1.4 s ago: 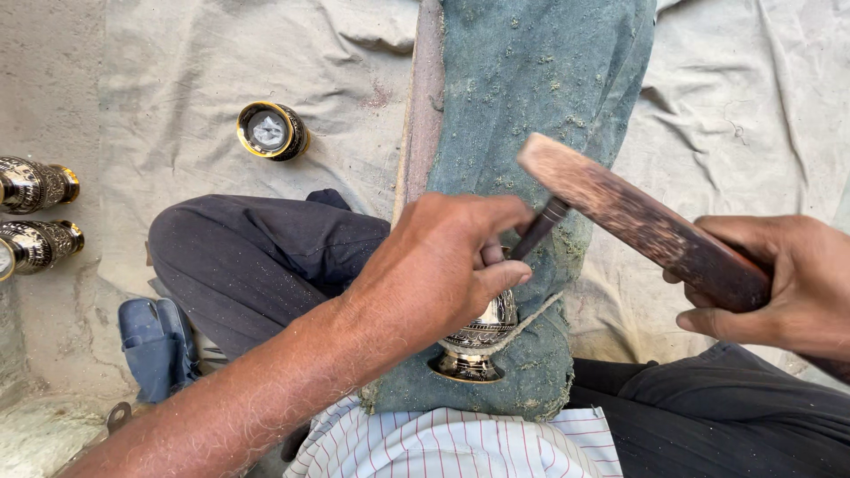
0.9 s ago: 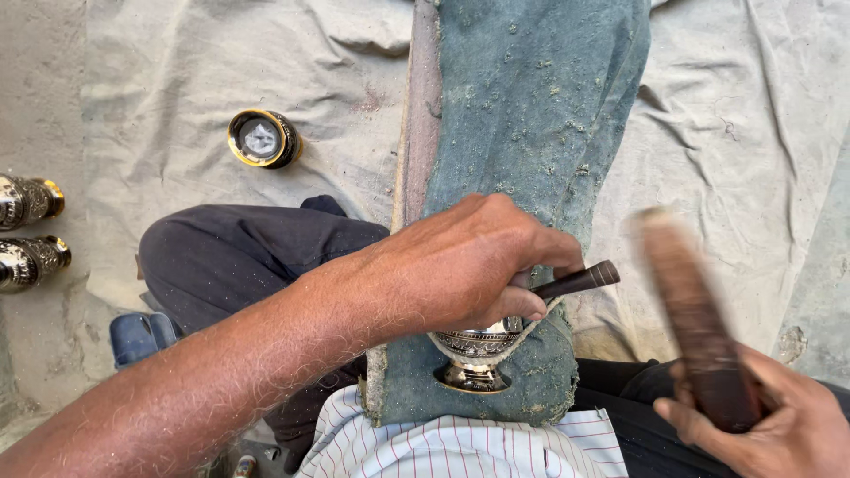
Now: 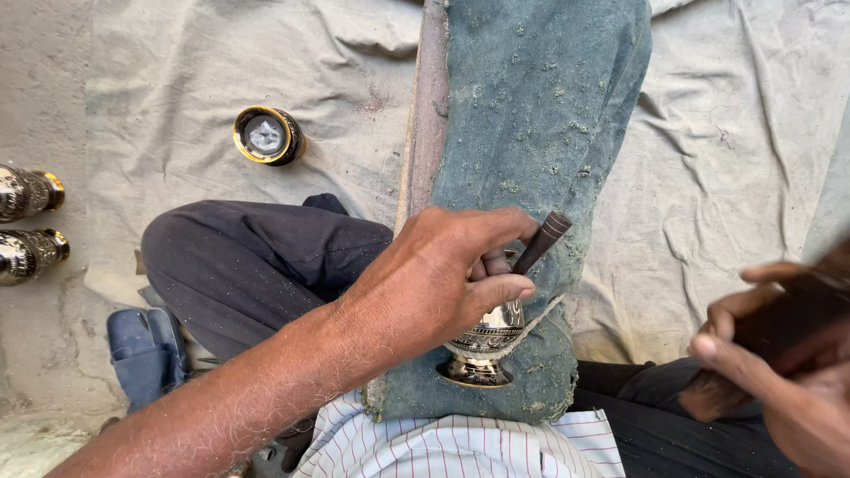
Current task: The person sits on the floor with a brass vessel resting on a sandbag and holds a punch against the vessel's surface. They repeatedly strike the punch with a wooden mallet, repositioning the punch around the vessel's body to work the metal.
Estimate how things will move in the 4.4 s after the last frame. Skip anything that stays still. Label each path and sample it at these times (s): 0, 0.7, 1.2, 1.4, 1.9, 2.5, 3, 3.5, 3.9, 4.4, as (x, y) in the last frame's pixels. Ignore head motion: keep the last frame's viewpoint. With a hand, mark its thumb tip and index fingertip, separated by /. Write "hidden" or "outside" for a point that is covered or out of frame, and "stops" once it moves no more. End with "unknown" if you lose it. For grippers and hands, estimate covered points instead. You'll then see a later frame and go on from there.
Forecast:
flat dark wooden mallet: (797, 319) (611, 195) (825, 243) (788, 198) (664, 182) (776, 356) outside (799, 370) (672, 259) (639, 218)
dark metal punch: (535, 248) (485, 247) (499, 238) (502, 239) (534, 249) (577, 308) (591, 354) (540, 254) (534, 255) (495, 255)
left hand: (528, 296)/(535, 249) (497, 285)/(485, 250) (508, 279)/(493, 240) (511, 278)/(497, 235) (528, 299)/(525, 254) (547, 346)/(596, 294) (545, 367)/(606, 348) (538, 304)/(537, 259) (527, 298)/(529, 248) (506, 286)/(485, 261)
right hand: (722, 320)/(705, 315) (696, 244)/(645, 172) (725, 213)/(725, 168) (705, 225)/(715, 182) (700, 295)/(693, 258) (668, 425)/(695, 410) (660, 446)/(692, 445) (698, 379)/(726, 370) (702, 317)/(691, 251) (687, 253)/(708, 249)

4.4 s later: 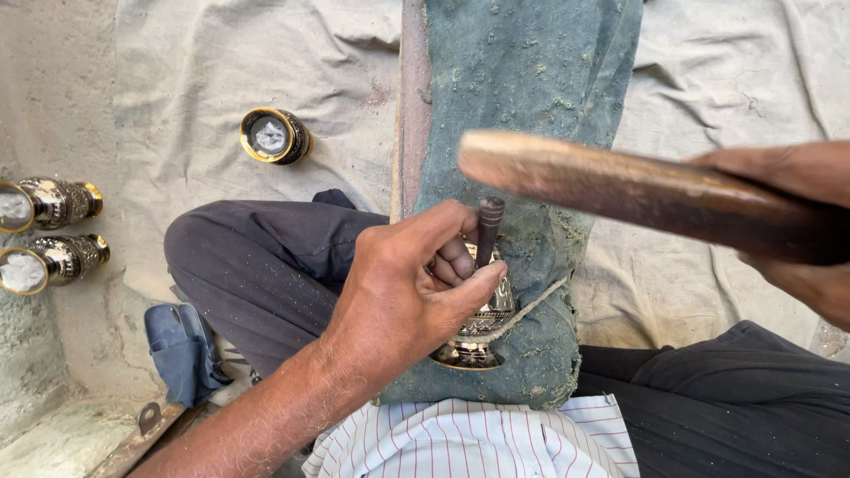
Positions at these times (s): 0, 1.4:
flat dark wooden mallet: (657, 197) (675, 269)
dark metal punch: (486, 239) (437, 222)
left hand: (499, 270)/(476, 246) (460, 254)/(453, 219)
right hand: (711, 230)/(735, 226) (632, 326)/(628, 268)

